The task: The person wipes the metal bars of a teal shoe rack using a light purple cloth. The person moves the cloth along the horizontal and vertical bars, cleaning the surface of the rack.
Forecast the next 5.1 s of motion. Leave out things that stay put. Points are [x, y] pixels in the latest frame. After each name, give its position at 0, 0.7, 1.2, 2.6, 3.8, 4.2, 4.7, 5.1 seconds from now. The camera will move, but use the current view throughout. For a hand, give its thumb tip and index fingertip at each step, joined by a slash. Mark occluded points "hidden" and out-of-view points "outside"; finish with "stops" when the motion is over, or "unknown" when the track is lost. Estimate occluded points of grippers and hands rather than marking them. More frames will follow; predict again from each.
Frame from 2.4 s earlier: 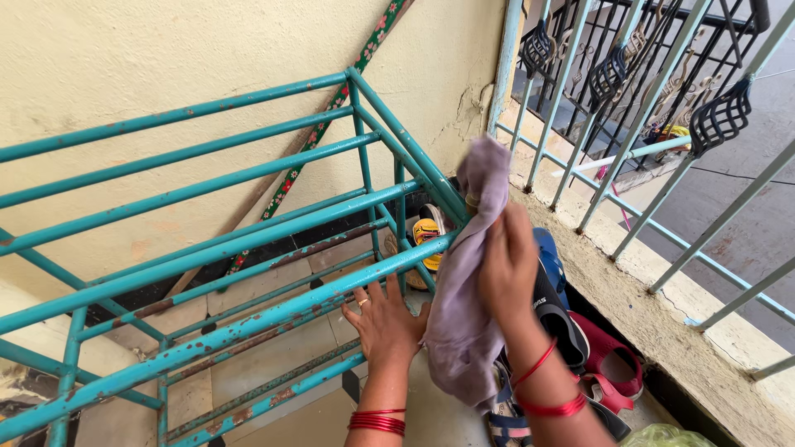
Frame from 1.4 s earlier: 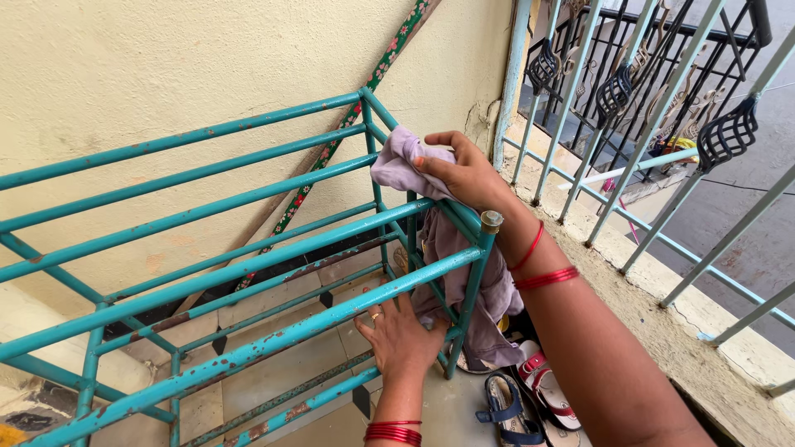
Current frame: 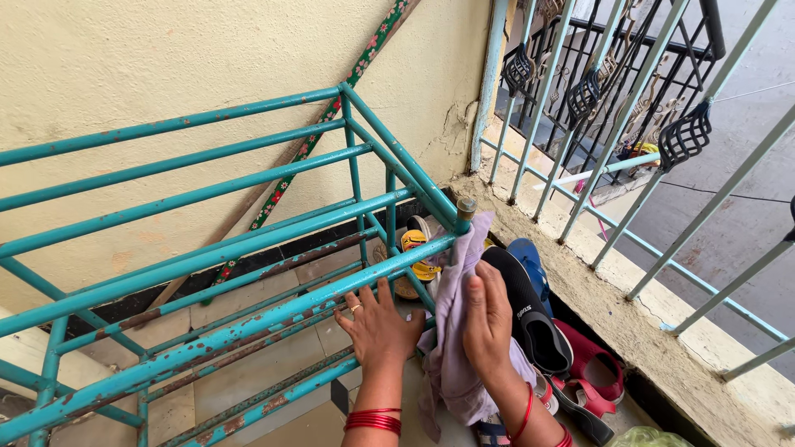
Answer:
light purple cloth: [455, 320] [453, 345] [469, 348] [319, 355] [351, 346] [269, 387] [305, 363] [367, 330]
left hand: [423, 315]/[377, 276] [422, 314]/[378, 275] [415, 313]/[379, 275] [222, 395]/[150, 379] [199, 409]/[152, 384] [84, 439]/[43, 419] outside/[24, 441] [45, 444]/[40, 426]
right hand: [475, 283]/[468, 266] [446, 286]/[453, 274] [433, 310]/[443, 298] [213, 301]/[213, 287] [243, 345]/[242, 330] [100, 415]/[70, 401] [189, 373]/[155, 366] [273, 326]/[262, 306]

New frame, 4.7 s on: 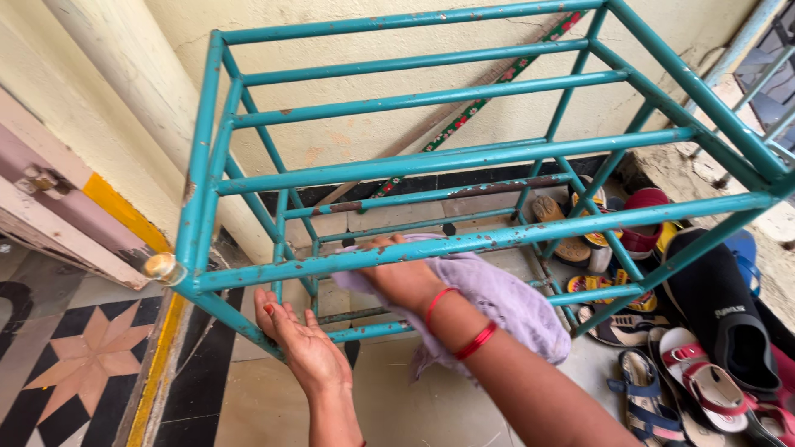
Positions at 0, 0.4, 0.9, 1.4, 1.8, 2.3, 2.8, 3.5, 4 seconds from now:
light purple cloth: [478, 296] [566, 281] [541, 278] [473, 292] [466, 309] [395, 313] [409, 307] stops
left hand: [268, 308]/[259, 288] [305, 296]/[294, 280] [207, 333]/[247, 306] [214, 333]/[254, 312] [213, 331]/[257, 315] [217, 334]/[263, 319] [217, 335]/[264, 319] [197, 342]/[248, 297] [207, 329]/[251, 287]
right hand: [371, 273]/[346, 259] [460, 251]/[453, 229] [413, 261]/[401, 244] [338, 259]/[330, 245] [383, 246]/[383, 239] [265, 276]/[262, 270] [264, 302]/[256, 275] [279, 321]/[269, 313] [281, 306]/[270, 299]

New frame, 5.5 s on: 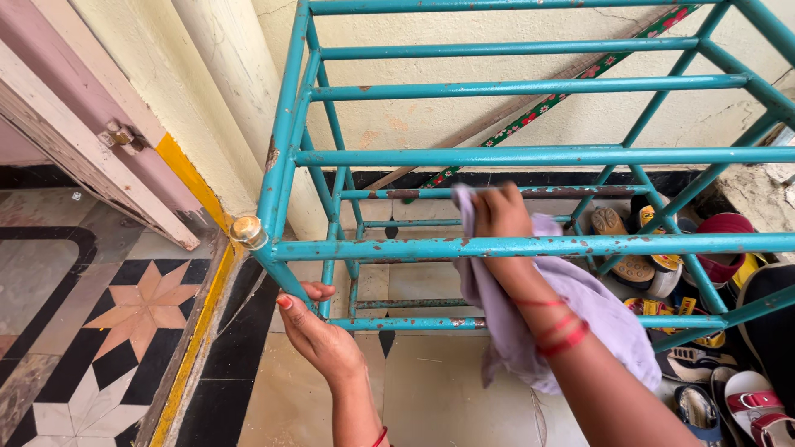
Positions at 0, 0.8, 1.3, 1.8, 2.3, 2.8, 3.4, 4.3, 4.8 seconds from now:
light purple cloth: [559, 298] [407, 293] [441, 294] [447, 304] [416, 305] [442, 315] [575, 324] [388, 333] [393, 335]
left hand: [280, 303]/[318, 296] [286, 300]/[321, 295] [285, 301]/[321, 296] [277, 301]/[314, 299] [271, 304]/[315, 297] [278, 294]/[313, 297] [272, 294]/[312, 294] [259, 300]/[299, 250] [260, 300]/[311, 253]
right hand: [475, 195]/[477, 195] [396, 203]/[393, 190] [487, 203]/[483, 193] [419, 235]/[427, 213] [340, 265]/[327, 241] [398, 256]/[382, 241] [560, 260]/[558, 247] [331, 278]/[310, 266] [337, 292]/[314, 286]

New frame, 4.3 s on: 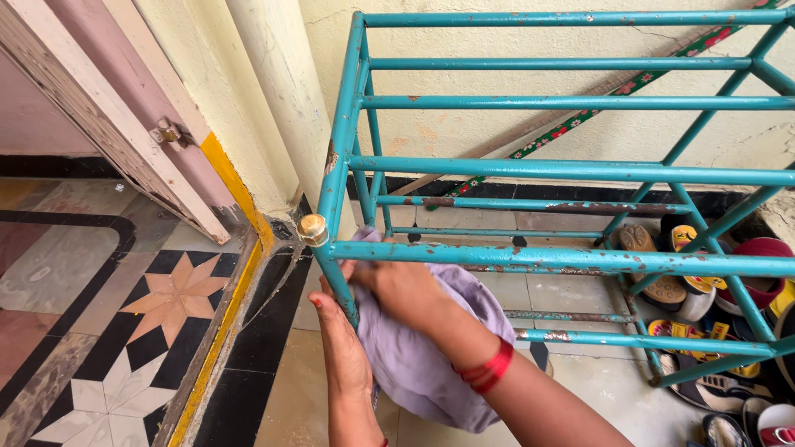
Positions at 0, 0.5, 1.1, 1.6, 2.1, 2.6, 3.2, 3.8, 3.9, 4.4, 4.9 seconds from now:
light purple cloth: [422, 338] [426, 341] [427, 346] [417, 341] [475, 337] [654, 356] [595, 353] [620, 388] [607, 381] [549, 362] [634, 363]
left hand: [310, 298]/[341, 253] [310, 298]/[353, 256] [307, 300]/[347, 258] [305, 305]/[339, 257] [343, 304]/[315, 264] [453, 279]/[370, 266] [496, 286]/[452, 248] [502, 297]/[459, 254] [500, 296]/[456, 257] [494, 307]/[458, 261] [494, 302]/[457, 271]
right hand: [368, 281]/[349, 269] [372, 296]/[351, 289] [382, 299]/[356, 292] [368, 273]/[355, 257] [429, 327]/[419, 302] [649, 315]/[646, 292] [531, 375]/[526, 345] [638, 337]/[645, 314] [586, 332]/[588, 312] [508, 273]/[499, 250] [624, 269]/[622, 258]

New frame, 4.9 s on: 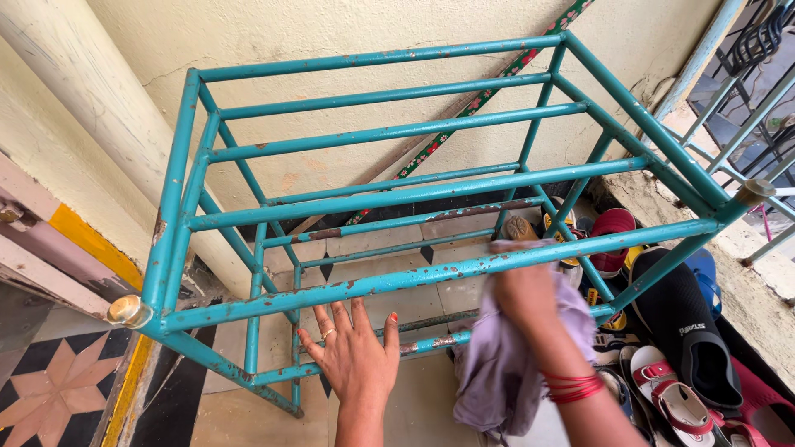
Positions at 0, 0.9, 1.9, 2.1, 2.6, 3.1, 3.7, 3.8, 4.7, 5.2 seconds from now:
light purple cloth: [515, 341] [550, 334] [548, 340] [549, 354] [643, 259] [562, 266] [584, 210] [579, 203] [617, 223] [659, 256]
left hand: [389, 317]/[353, 294] [393, 315]/[355, 297] [458, 317]/[410, 282] [460, 315]/[439, 267] [558, 271]/[516, 233] [553, 280]/[515, 239] [554, 280]/[513, 245] [553, 281]/[513, 246] [546, 278]/[515, 250] [547, 279]/[515, 253]
right hand: [494, 259]/[491, 250] [552, 259]/[585, 228] [551, 318]/[543, 284] [593, 326]/[585, 307] [680, 152]/[675, 134] [558, 180]/[547, 181] [556, 88]/[539, 85] [543, 91]/[523, 90] [628, 140]/[587, 142] [658, 193]/[639, 160]

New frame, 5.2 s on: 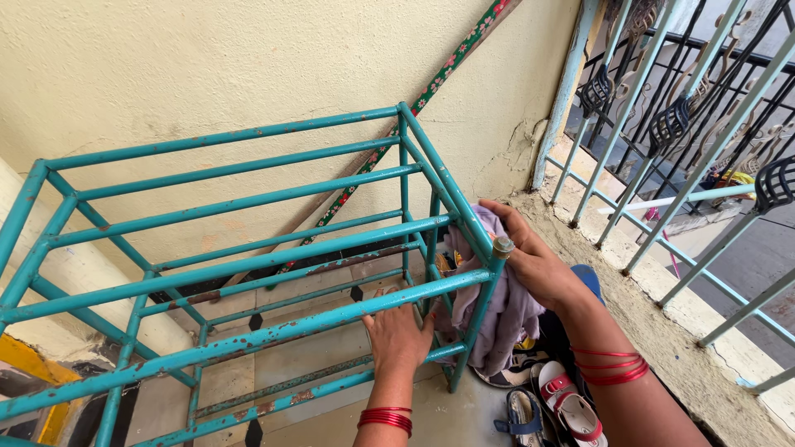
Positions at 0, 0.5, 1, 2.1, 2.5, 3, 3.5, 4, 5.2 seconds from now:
light purple cloth: [497, 292] [516, 305] [558, 299] [462, 234] [462, 244] [479, 274] [485, 281] [522, 243] [498, 286]
left hand: [433, 316]/[407, 293] [435, 314]/[409, 296] [436, 313]/[409, 292] [433, 319]/[401, 293] [430, 313]/[403, 292] [426, 316]/[404, 294] [418, 324]/[412, 304] [231, 262]/[201, 253] [204, 249]/[179, 240]
right hand: [486, 238]/[477, 208] [496, 232]/[486, 222] [558, 215]/[548, 204] [407, 142]/[397, 95] [421, 158]/[406, 114] [459, 219]/[437, 204] [467, 218]/[456, 202] [519, 95]/[474, 104] [376, 243]/[397, 203]

